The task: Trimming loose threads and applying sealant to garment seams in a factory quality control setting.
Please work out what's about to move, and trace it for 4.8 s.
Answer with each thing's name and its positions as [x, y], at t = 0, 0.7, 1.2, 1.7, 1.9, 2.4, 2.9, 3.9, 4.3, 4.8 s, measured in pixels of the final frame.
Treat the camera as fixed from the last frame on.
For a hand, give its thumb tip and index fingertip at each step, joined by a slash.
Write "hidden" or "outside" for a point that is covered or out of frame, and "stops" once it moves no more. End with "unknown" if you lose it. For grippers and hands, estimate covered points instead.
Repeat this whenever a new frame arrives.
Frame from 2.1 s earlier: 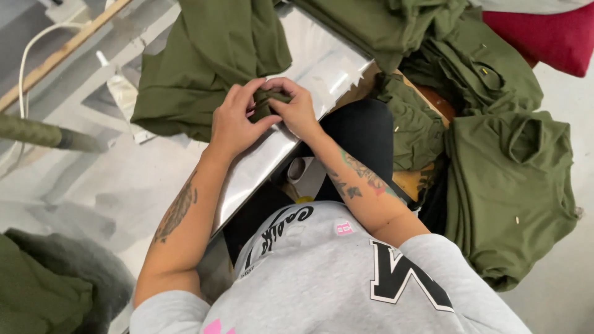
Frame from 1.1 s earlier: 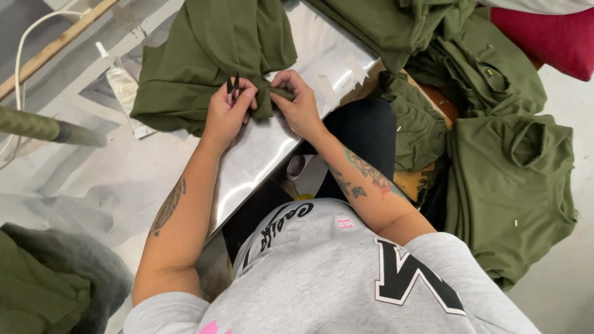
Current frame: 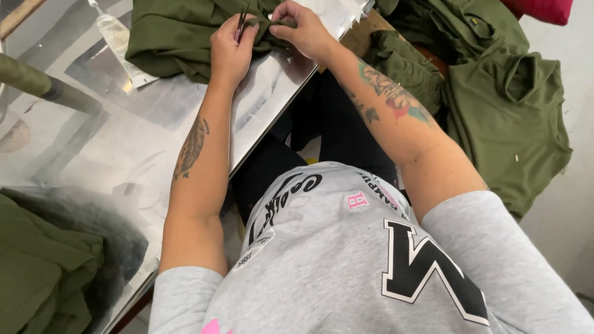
olive green shirt: [190, 26] outside outside outside outside outside outside outside stops
pink thread snips: [240, 30] [228, 20] [225, 28] [226, 26] [225, 26] [224, 27] [226, 24] stops
left hand: [253, 24]/[258, 22] [244, 14]/[242, 8] [245, 20]/[245, 17] [247, 21]/[248, 20] [247, 20]/[247, 16] [245, 19]/[247, 15] [247, 18]/[249, 15] stops
right hand: [271, 27]/[273, 22] [258, 15]/[260, 5] [262, 18]/[263, 9] [264, 20]/[264, 11] [264, 17]/[265, 9] stops

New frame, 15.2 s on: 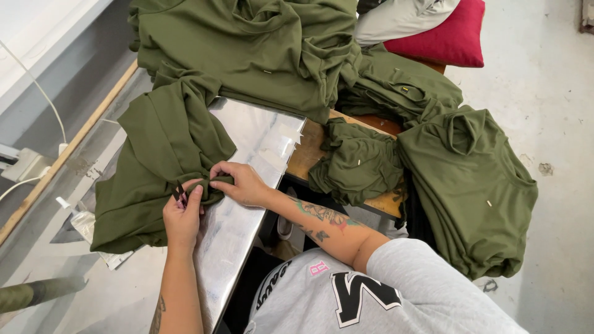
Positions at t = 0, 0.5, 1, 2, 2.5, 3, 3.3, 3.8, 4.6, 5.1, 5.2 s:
pink thread snips: [180, 197] [180, 197] [180, 197] [181, 194] [180, 194] [181, 194] [180, 193] [181, 194] [181, 194] [164, 193] [163, 192]
left hand: [199, 186]/[199, 180] [200, 186]/[200, 180] [199, 186]/[199, 180] [198, 185]/[201, 180] [198, 185]/[201, 180] [200, 184]/[200, 179] [200, 182]/[200, 178] [199, 183]/[199, 178] [199, 185]/[198, 179] [188, 180]/[189, 179] [187, 180]/[189, 177]

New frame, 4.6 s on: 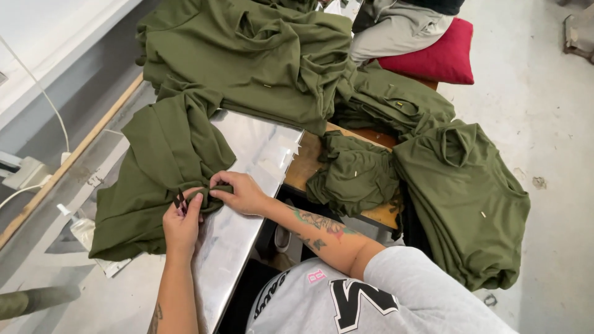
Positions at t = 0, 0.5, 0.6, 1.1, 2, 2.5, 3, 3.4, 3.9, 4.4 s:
olive green shirt: [163, 171] [162, 167] [159, 169] [159, 178] [159, 189] [161, 189] [160, 197] [163, 196] [169, 189] [167, 200]
pink thread snips: [181, 203] [166, 202] [165, 201] [163, 203] [134, 263] [117, 298] stops
left hand: [199, 194]/[198, 189] [188, 190]/[189, 189] [188, 190]/[189, 187] [186, 192]/[189, 187] [98, 272]/[89, 269] [89, 220]/[55, 225] [191, 213]/[193, 209] [189, 214]/[191, 209] [99, 214]/[98, 214] [95, 225]/[70, 212]
right hand: [210, 194]/[209, 186] [209, 188]/[210, 180] [208, 191]/[213, 181] [209, 190]/[222, 187] [213, 181]/[213, 175] [202, 209]/[198, 208] [205, 208]/[204, 205] [210, 205]/[207, 205] [201, 221]/[198, 205] [193, 222]/[187, 208]

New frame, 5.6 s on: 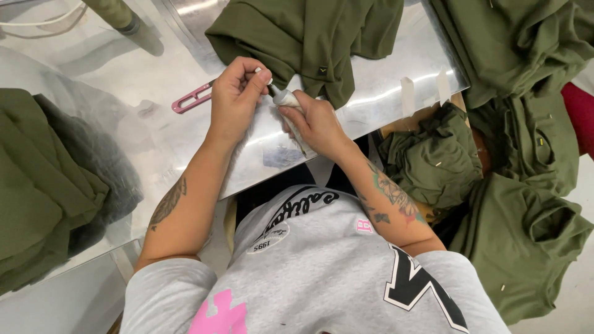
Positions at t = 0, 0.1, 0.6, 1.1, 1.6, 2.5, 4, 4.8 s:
white sealant tube: [292, 113] [291, 114] [300, 132] [302, 138] [305, 142] [304, 139] [290, 127] [287, 126]
small white tube cap: [263, 75] [261, 75] [270, 85] hidden hidden hidden hidden hidden
left hand: [265, 72]/[265, 77] [264, 70]/[262, 77] [262, 77]/[264, 75] [275, 94]/[279, 86] [276, 102]/[281, 97] [278, 103]/[284, 101] [288, 107]/[287, 87] [278, 106]/[280, 89]
right hand: [282, 109]/[291, 116] [281, 109]/[293, 117] [289, 120]/[294, 114] [294, 124]/[292, 122] [297, 131]/[299, 133] [297, 130]/[303, 137] [297, 112]/[294, 107] [286, 103]/[287, 100]

